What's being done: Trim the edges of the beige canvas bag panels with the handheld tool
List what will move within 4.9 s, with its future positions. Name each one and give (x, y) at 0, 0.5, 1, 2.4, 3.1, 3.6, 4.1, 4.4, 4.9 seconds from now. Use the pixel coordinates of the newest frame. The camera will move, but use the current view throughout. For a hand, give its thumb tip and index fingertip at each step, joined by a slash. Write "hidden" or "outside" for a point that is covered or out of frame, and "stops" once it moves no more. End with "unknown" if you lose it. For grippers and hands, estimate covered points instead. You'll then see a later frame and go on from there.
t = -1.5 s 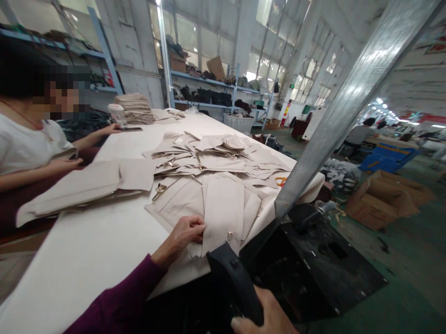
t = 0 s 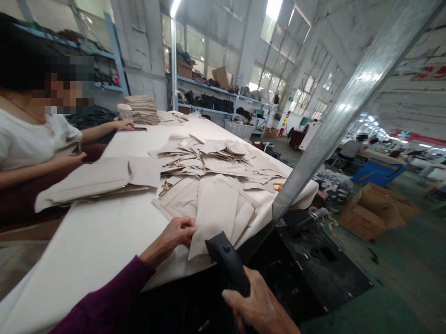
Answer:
black handheld thread trimmer: (229, 263) (235, 260) (229, 263) (210, 218) (173, 253) (204, 240) (172, 261) (180, 244) (255, 266)
beige canvas bag panel: (218, 215) (199, 211) (199, 210) (181, 210) (189, 206) (187, 212) (191, 215) (199, 212) (199, 217)
left hand: (197, 232)/(193, 231) (166, 216)/(164, 220) (175, 249)/(181, 235) (147, 222)/(156, 226) (151, 232)/(155, 233) (153, 247)/(156, 249) (152, 252)/(160, 249) (166, 259)/(171, 257) (175, 258)/(175, 262)
right hand: (229, 294)/(231, 291) (231, 289)/(236, 293) (224, 292)/(231, 297) (203, 239)/(213, 260) (171, 286)/(175, 281) (200, 267)/(209, 279) (171, 298)/(174, 293) (177, 277)/(181, 278) (249, 290)/(253, 298)

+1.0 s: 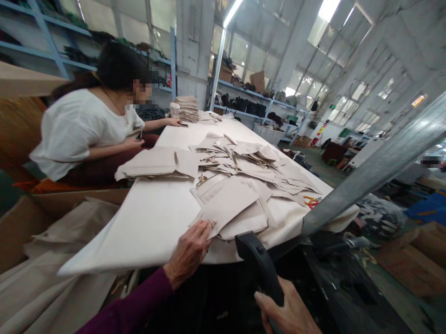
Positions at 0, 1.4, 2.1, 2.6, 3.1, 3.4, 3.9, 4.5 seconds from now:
black handheld thread trimmer: (259, 264) (252, 217) (215, 240) (242, 236) (214, 247) (221, 234) (285, 276) (282, 251)
beige canvas bag panel: (231, 207) (222, 204) (228, 202) (226, 207) (229, 210) (235, 209) (233, 213) (232, 209)
left hand: (208, 237)/(213, 226) (195, 207)/(201, 213) (196, 217)/(198, 219) (196, 229)/(197, 232) (196, 234)/(200, 234) (204, 243)/(208, 243) (211, 245)/(209, 249) (236, 245)/(244, 233)
right hand: (255, 291)/(259, 299) (246, 235)/(251, 256) (214, 268)/(215, 265) (238, 259)/(244, 273) (212, 278)/(214, 275) (218, 262)/(220, 264) (278, 298)/(281, 308) (279, 269)/(284, 286)

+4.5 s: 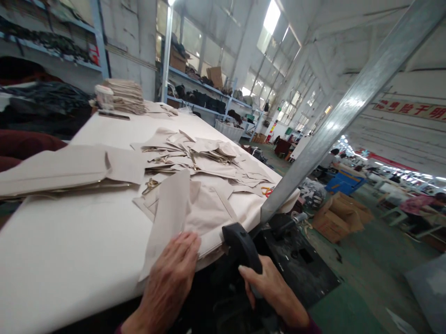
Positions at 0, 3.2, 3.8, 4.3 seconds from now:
black handheld thread trimmer: (242, 247) hidden (124, 223) (110, 234)
beige canvas bag panel: (188, 215) (120, 232) (99, 274) (112, 271)
left hand: (194, 254)/(203, 239) (53, 206)/(55, 229) (61, 228)/(56, 251) (68, 230)/(68, 244)

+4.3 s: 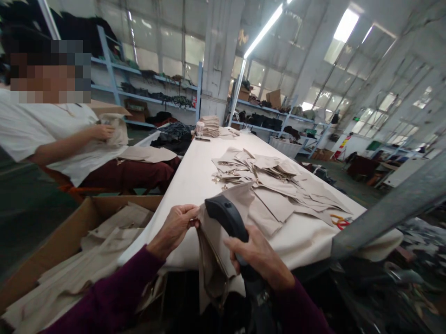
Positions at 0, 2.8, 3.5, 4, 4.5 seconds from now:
black handheld thread trimmer: (227, 218) (277, 290) (287, 299) hidden hidden
beige canvas bag panel: (222, 243) (190, 249) (200, 222) (196, 232) (192, 242)
left hand: (206, 210)/(204, 218) (183, 266)/(176, 281) (193, 190)/(189, 195) unknown
right hand: (226, 239)/(232, 249) (275, 322)/outside outside unknown

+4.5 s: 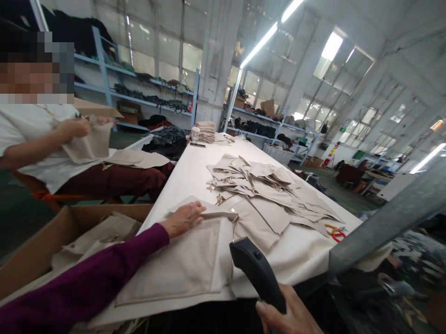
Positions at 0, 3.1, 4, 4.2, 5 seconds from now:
black handheld thread trimmer: hidden outside (238, 320) (262, 300) (256, 278)
beige canvas bag panel: (183, 258) (184, 183) stops
beige canvas bag panel: (256, 223) (261, 252) (251, 255) (250, 247) (252, 257)
left hand: (203, 215)/(205, 216) (219, 245)/(213, 251) (211, 261)/(207, 265) (211, 260)/(206, 264) (218, 231)/(220, 233)

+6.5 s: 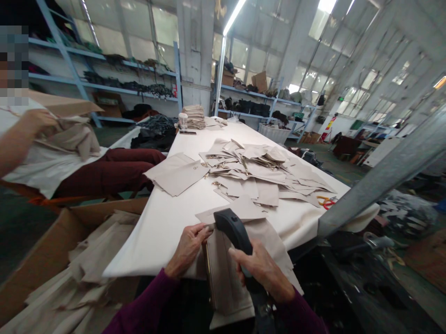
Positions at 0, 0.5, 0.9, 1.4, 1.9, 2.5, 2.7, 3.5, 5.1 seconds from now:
black handheld thread trimmer: (234, 233) (231, 241) (245, 237) (236, 253) (242, 247) (250, 240) (244, 246) (259, 242) (286, 253)
beige canvas bag panel: (240, 255) (238, 254) (231, 258) (241, 252) (237, 253) (234, 264) (234, 268) (229, 278) hidden
left hand: (214, 227)/(217, 233) (210, 226)/(211, 234) (204, 224)/(210, 224) (204, 225)/(200, 225) (215, 226)/(210, 235) (219, 237)/(214, 250) (220, 237)/(219, 247) (215, 240)/(218, 246) unknown
right hand: (233, 248)/(237, 256) (228, 265)/(234, 272) (238, 258)/(244, 268) (230, 279)/(235, 277) unknown

